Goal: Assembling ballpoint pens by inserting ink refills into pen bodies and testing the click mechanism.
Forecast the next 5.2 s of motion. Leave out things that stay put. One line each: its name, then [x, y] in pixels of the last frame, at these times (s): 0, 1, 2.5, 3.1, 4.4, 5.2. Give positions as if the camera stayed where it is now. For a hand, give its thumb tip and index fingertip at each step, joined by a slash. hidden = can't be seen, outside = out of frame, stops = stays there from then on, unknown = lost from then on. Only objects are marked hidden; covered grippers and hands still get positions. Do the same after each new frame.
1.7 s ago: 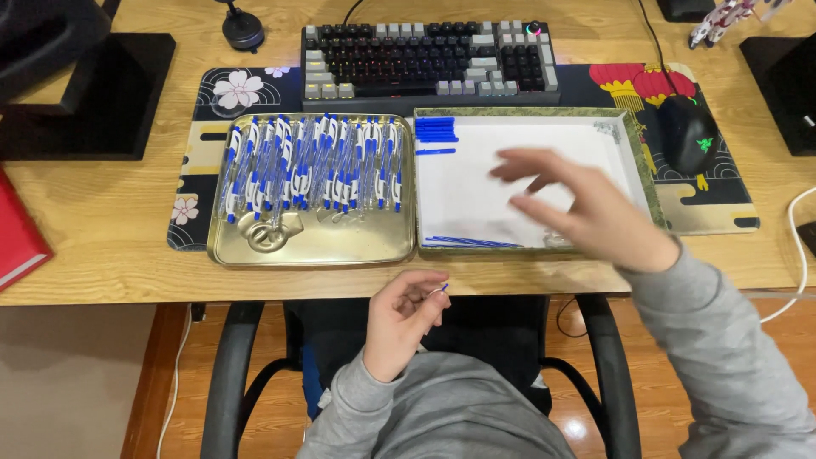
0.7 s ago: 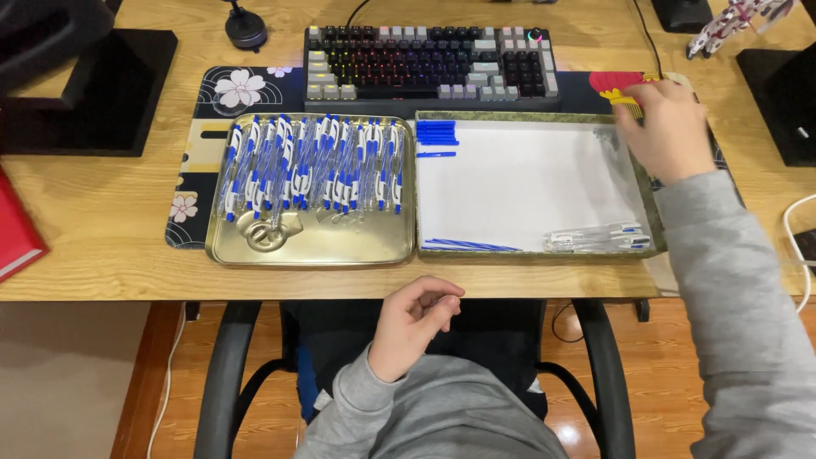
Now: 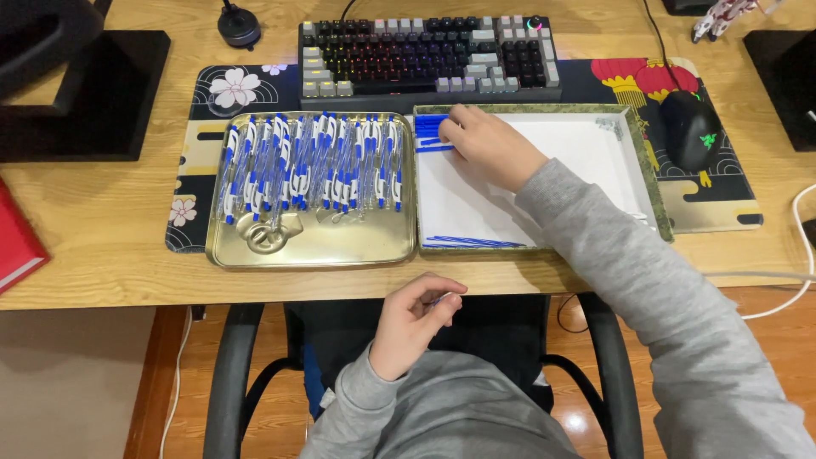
clear pen with white clip: [445, 297] [451, 292] [457, 301] [459, 304] [458, 308] [422, 326]
blue plastic plunger tube: [435, 149] [497, 235] [484, 284] [488, 288] [471, 301] hidden
left hand: [459, 298]/[464, 292] [450, 290]/[465, 280] [466, 298]/[470, 287] [467, 305]/[472, 291] [467, 307]/[471, 299] [402, 278]/[408, 307]
right hand: [457, 142]/[452, 140] [490, 239]/[462, 227] [484, 287]/[478, 279] [487, 288]/[483, 282] [481, 306]/[461, 297] [673, 104]/[698, 83]

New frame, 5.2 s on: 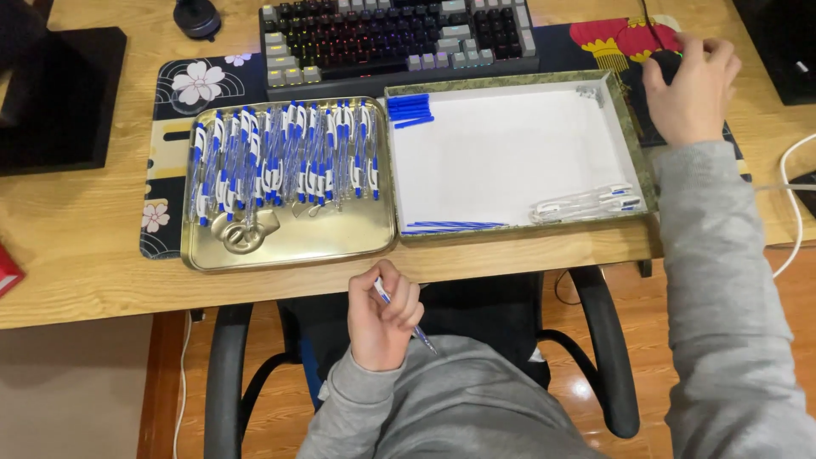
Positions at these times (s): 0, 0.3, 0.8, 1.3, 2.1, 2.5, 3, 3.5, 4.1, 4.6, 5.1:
clear pen with white clip: [403, 315] [393, 312] [399, 320] [403, 326] [381, 350] [380, 343] [382, 320] [362, 180] [368, 175] stops
left hand: [379, 268]/[387, 297] [352, 266]/[365, 307] [355, 266]/[373, 304] [377, 275]/[378, 302] [390, 299]/[418, 308] [436, 303]/[428, 295] [375, 337]/[381, 316] [364, 200]/[377, 155] [395, 154]/[373, 128] [477, 238]/[451, 216] [471, 234]/[457, 212]
right hand: [652, 64]/[677, 40] [645, 78]/[677, 48] [655, 84]/[668, 54] [656, 85]/[671, 55] [655, 84]/[671, 56] [651, 85]/[666, 56] [653, 81]/[666, 53] [653, 85]/[670, 54] [642, 76]/[681, 40] [555, 128]/[578, 139] [554, 198]/[555, 200]

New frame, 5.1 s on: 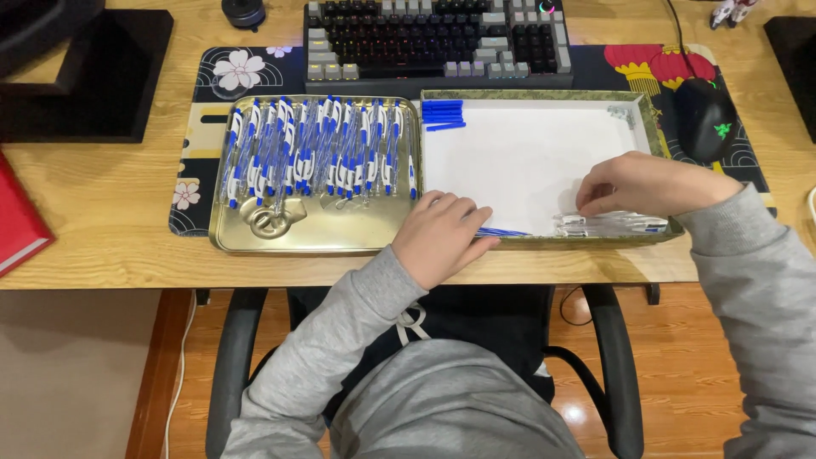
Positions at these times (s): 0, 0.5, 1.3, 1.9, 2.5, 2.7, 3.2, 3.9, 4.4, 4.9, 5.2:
black computer mouse: [704, 119] [704, 119] [704, 119] [704, 119] [704, 119] [704, 119] [704, 119] [704, 119] [690, 104] [691, 102] [710, 117]
clear pen barrel with white clip: [609, 218] [579, 214] [504, 188] [383, 232] [378, 228] [376, 226] [379, 226] [382, 225] [386, 223] stops
left hand: [497, 240]/[484, 217] [496, 241]/[483, 219] [473, 229]/[479, 207] [372, 273]/[378, 256] [367, 266]/[376, 250] [365, 266]/[373, 248] [363, 265]/[375, 248] [367, 265]/[376, 249] [371, 265]/[379, 247] stops
right hand: [582, 212]/[581, 215] [577, 197]/[588, 202] [556, 181]/[537, 163] [585, 141]/[589, 123] [592, 138]/[597, 128] [599, 135]/[603, 131] [619, 129]/[614, 124] [604, 125]/[607, 114] [687, 114]/[695, 85] [685, 112]/[704, 86] [641, 101]/[633, 95]

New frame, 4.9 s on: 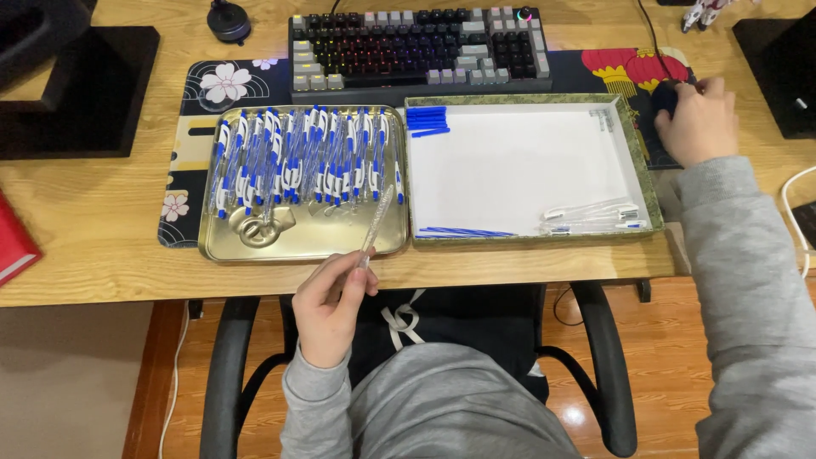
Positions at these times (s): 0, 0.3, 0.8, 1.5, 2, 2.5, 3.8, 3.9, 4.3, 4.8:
black computer mouse: [668, 103] [682, 118] stops
clear pen barrel with white clip: [375, 228] [379, 228] [376, 228] [382, 231] [378, 256] [428, 313] [407, 289] [409, 287] [405, 286] [391, 291]
thin blue ink refill: hidden hidden hidden hidden hidden hidden hidden hidden [461, 232] [458, 187]
left hand: [362, 269]/[370, 254] [365, 268]/[373, 252] [362, 266]/[369, 252] [368, 269]/[372, 254] [371, 274]/[360, 269] [455, 313]/[457, 303] [418, 280]/[432, 272] [420, 279]/[434, 271] [417, 278]/[430, 272] [409, 274]/[424, 263]
right hand: [664, 113]/[680, 88] [620, 104]/[612, 98] [592, 130]/[590, 121] [599, 136]/[597, 126] [599, 123]/[581, 116] [466, 283]/[455, 277] [440, 231]/[436, 224] [445, 228]/[441, 223] [444, 233]/[447, 230] [460, 189]/[440, 131]

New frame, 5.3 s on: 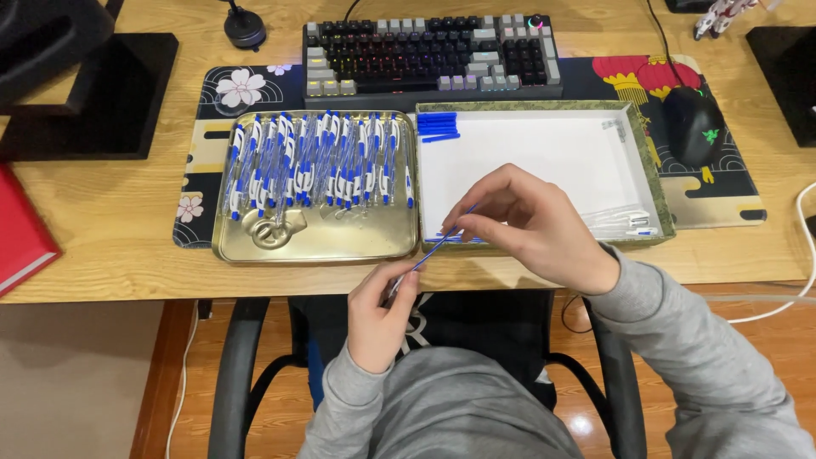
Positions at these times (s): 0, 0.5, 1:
thin blue ink refill: [440, 242] [391, 287] [389, 286]
right hand: [460, 227]/[459, 205] [459, 163]/[438, 138] [460, 182]/[443, 150]

